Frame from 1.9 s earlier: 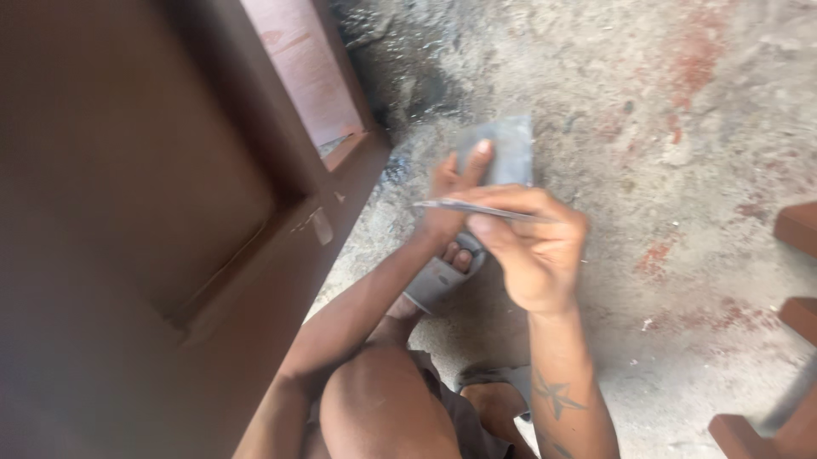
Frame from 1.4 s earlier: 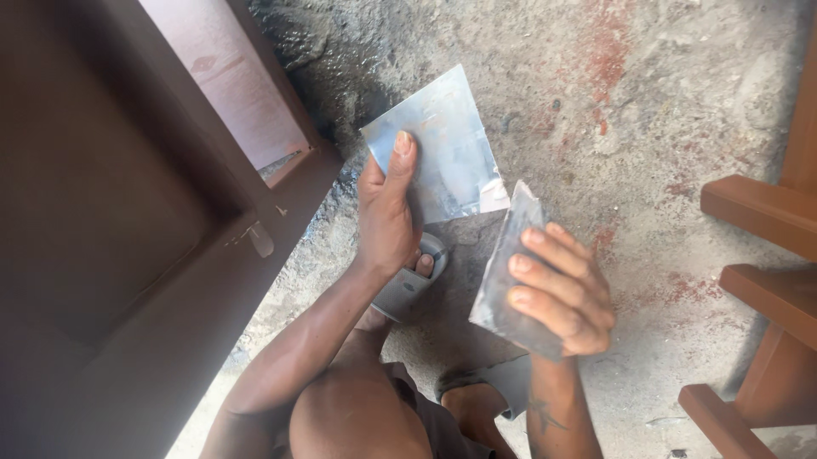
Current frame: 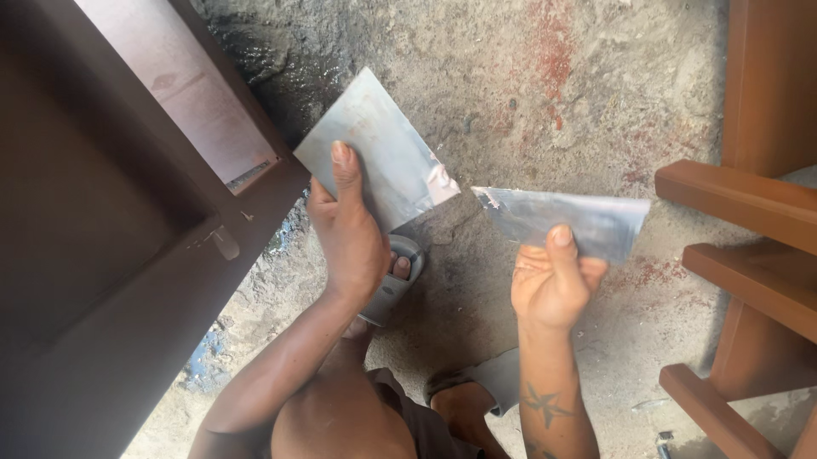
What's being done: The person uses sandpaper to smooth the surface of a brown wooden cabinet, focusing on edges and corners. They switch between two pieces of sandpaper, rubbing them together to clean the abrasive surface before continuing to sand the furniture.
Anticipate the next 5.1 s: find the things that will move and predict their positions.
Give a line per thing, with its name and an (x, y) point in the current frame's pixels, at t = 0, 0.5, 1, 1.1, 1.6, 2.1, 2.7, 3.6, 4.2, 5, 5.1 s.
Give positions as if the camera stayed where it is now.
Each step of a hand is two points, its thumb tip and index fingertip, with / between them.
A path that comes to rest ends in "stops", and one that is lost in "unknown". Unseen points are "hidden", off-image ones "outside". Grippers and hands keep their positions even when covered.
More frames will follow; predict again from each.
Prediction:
flat gray metal scraper blade: (379, 153) (387, 150) (382, 160) (383, 163) (357, 144) (387, 159) (379, 156) (374, 158) (382, 169) (405, 173) (414, 165)
flat gray metal scraper blade: (562, 222) (544, 238) (522, 238) (514, 237) (522, 197) (525, 225) (488, 213) (489, 207) (476, 229) (400, 219) (343, 195)
left hand: (337, 152)/(359, 152) (347, 155)/(373, 145) (350, 165)/(373, 163) (350, 168)/(372, 167) (313, 147)/(335, 135) (359, 158)/(382, 163) (348, 157)/(368, 157) (339, 161)/(364, 160) (346, 166)/(373, 181) (385, 168)/(407, 184) (387, 179)/(416, 191)
right hand: (560, 232)/(568, 222) (541, 246)/(553, 232) (511, 245)/(516, 226) (502, 241)/(504, 224) (522, 209)/(536, 183) (521, 235)/(527, 224) (478, 221)/(479, 204) (474, 213)/(472, 209) (457, 221)/(465, 196) (406, 219)/(406, 200) (353, 211)/(345, 188)

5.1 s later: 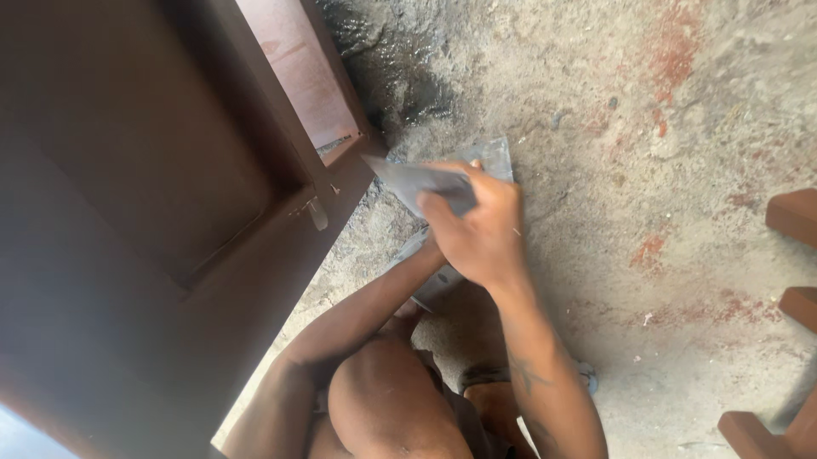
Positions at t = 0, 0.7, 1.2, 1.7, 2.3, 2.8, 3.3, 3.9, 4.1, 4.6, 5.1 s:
flat gray metal scraper blade: (489, 161) (492, 191) (487, 185) (485, 187) (484, 189) (491, 148) (522, 183) (525, 135) (535, 163) (505, 190) (488, 170)
flat gray metal scraper blade: (424, 185) (383, 207) (364, 215) (368, 240) (371, 247) (609, 227) (599, 271) (626, 265) (583, 273) (599, 213) (571, 280)
left hand: (459, 171)/(486, 187) (479, 177)/(493, 189) (476, 175)/(488, 186) (474, 166)/(481, 175) (470, 165)/(475, 178) (474, 140)/(479, 144) (505, 182)/(505, 177) (498, 124)/(503, 130) (498, 148)/(511, 147) (453, 185)/(472, 182) (445, 215)/(479, 188)
right hand: (432, 202)/(427, 177) (390, 223)/(379, 203) (372, 211)/(355, 197) (374, 247)/(362, 237) (378, 257)/(369, 246) (618, 237)/(612, 222) (577, 276)/(565, 252) (616, 296)/(632, 287) (552, 285)/(571, 286) (593, 246)/(612, 207) (542, 278)/(565, 276)

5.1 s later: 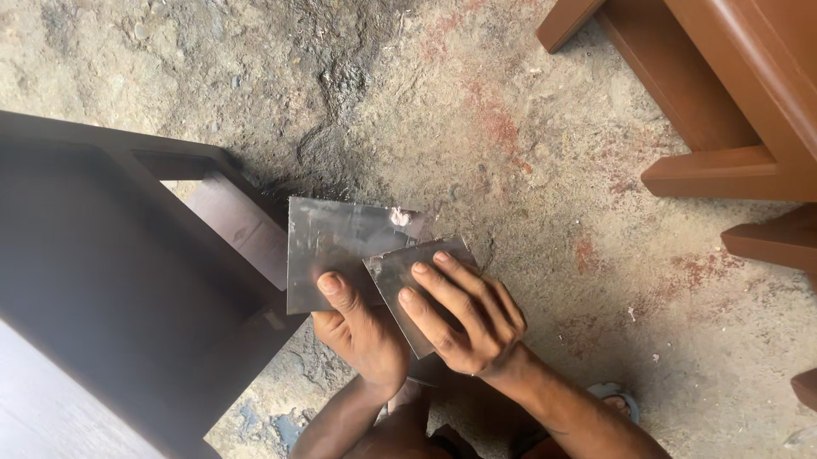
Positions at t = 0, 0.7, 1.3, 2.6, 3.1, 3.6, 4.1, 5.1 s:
flat gray metal scraper blade: (347, 247) (353, 251) (444, 256) (440, 282) (441, 285) (432, 279) (414, 258) (429, 262)
flat gray metal scraper blade: (425, 289) (461, 215) (501, 209) (486, 202) (487, 219) (474, 257) (505, 244) (509, 233)
left hand: (325, 282)/(355, 260) (340, 269)/(352, 261) (434, 252)/(439, 228) (436, 280)/(446, 261) (439, 283)/(450, 266) (428, 277)/(434, 260) (399, 247)/(403, 241) (415, 259)/(420, 244)
right hand: (417, 298)/(407, 287) (474, 219)/(472, 198) (511, 182)/(517, 173) (490, 183)/(523, 168) (493, 201)/(524, 186) (481, 238)/(504, 219) (520, 232)/(522, 219) (529, 270)/(554, 234)

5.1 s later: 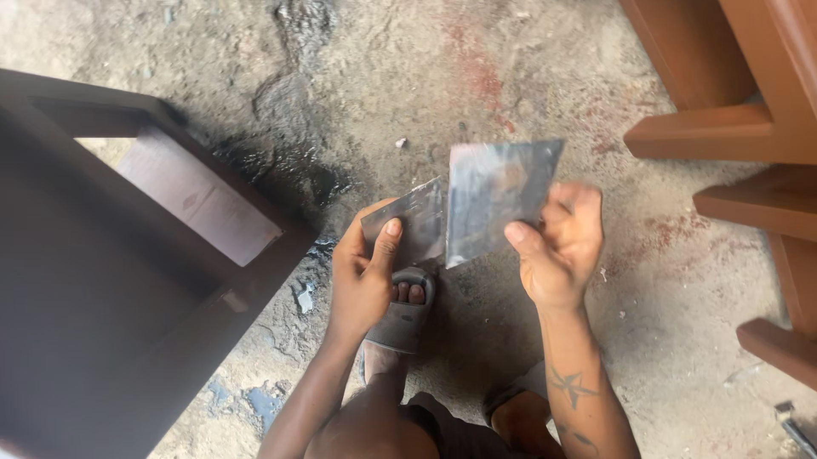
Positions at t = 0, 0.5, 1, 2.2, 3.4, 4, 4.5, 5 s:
flat gray metal scraper blade: (411, 226) (435, 242) (404, 249) (458, 195) (411, 212) (457, 230) (443, 198) (429, 211)
flat gray metal scraper blade: (498, 195) (497, 173) (464, 198) (542, 241) (568, 230) (509, 222) (485, 275) (512, 219)
left hand: (396, 223)/(401, 206) (418, 247)/(427, 229) (398, 246)/(401, 229) (456, 219)/(482, 202) (405, 219)/(405, 210) (455, 236)/(443, 237) (438, 201)/(431, 203) (418, 218)/(426, 210)
right hand: (518, 236)/(546, 197) (502, 149)/(518, 141) (460, 178)/(509, 131) (565, 258)/(557, 236) (564, 235)/(572, 226) (526, 183)/(521, 200) (486, 247)/(503, 247) (524, 209)/(530, 206)

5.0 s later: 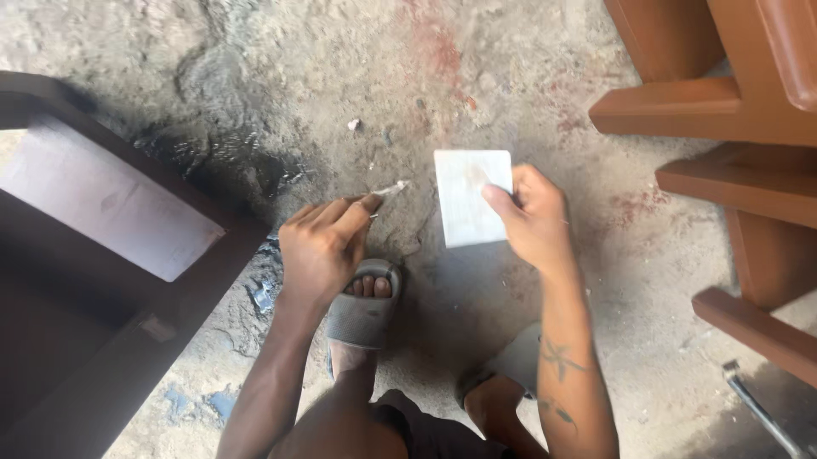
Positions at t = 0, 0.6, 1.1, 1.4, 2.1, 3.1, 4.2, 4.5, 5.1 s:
flat gray metal scraper blade: (380, 195) (363, 203) (374, 229) (369, 238) (388, 226) (384, 247) (368, 248) (362, 210) (389, 243)
flat gray metal scraper blade: (474, 196) (450, 199) (436, 198) (436, 189) (465, 150) (427, 149) (416, 193) (435, 220) (441, 164)
left hand: (369, 203)/(377, 194) (371, 222)/(382, 213) (364, 202)/(362, 208) (386, 216)/(371, 208) (368, 211)/(377, 208) (374, 246)/(379, 239) (354, 243)/(358, 240) (340, 206)/(345, 205) (376, 238)/(378, 236)
right hand: (486, 185)/(492, 181) (479, 188)/(485, 182) (463, 218)/(459, 214) (470, 213)/(446, 206) (474, 162)/(468, 152) (429, 140)/(450, 136) (417, 189)/(439, 173) (449, 197)/(441, 193) (444, 153)/(458, 146)

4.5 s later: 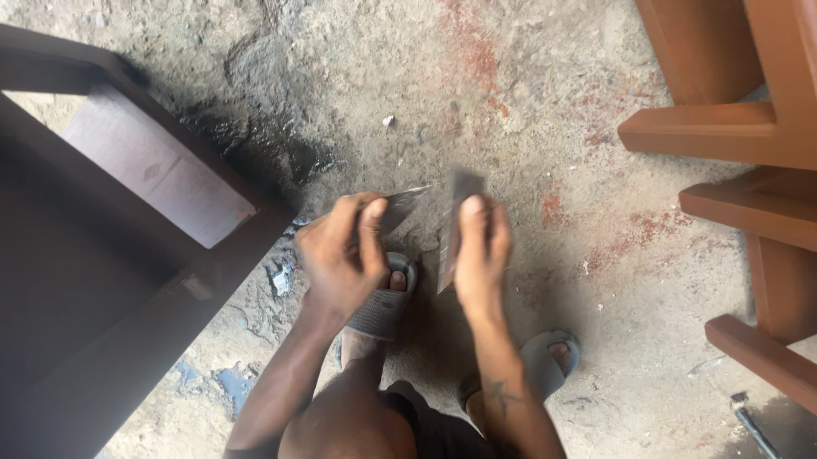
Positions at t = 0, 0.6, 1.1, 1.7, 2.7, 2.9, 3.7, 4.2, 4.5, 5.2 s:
flat gray metal scraper blade: (394, 208) (419, 241) (364, 177) (386, 210) (391, 223) (381, 194) (401, 216) (407, 250) (404, 261) (391, 230)
flat gray metal scraper blade: (460, 226) (471, 171) (449, 234) (488, 171) (438, 207) (442, 240) (492, 228) (474, 193) (485, 185) (482, 210)
left hand: (375, 202)/(379, 202) (406, 235)/(409, 234) (331, 158)/(342, 164) (372, 181)/(373, 182) (381, 213)/(382, 198) (371, 192)/(375, 181) (387, 190)/(388, 192) (392, 202)/(398, 203) (392, 217)/(397, 218) (380, 204)/(377, 213)
right hand: (476, 203)/(466, 200) (475, 160)/(487, 155) (464, 221)/(462, 217) (524, 222)/(522, 189) (433, 177)/(476, 156) (436, 211)/(474, 191) (498, 241)/(523, 234) (461, 235)/(449, 228) (477, 224)/(454, 214) (501, 212)/(513, 189)

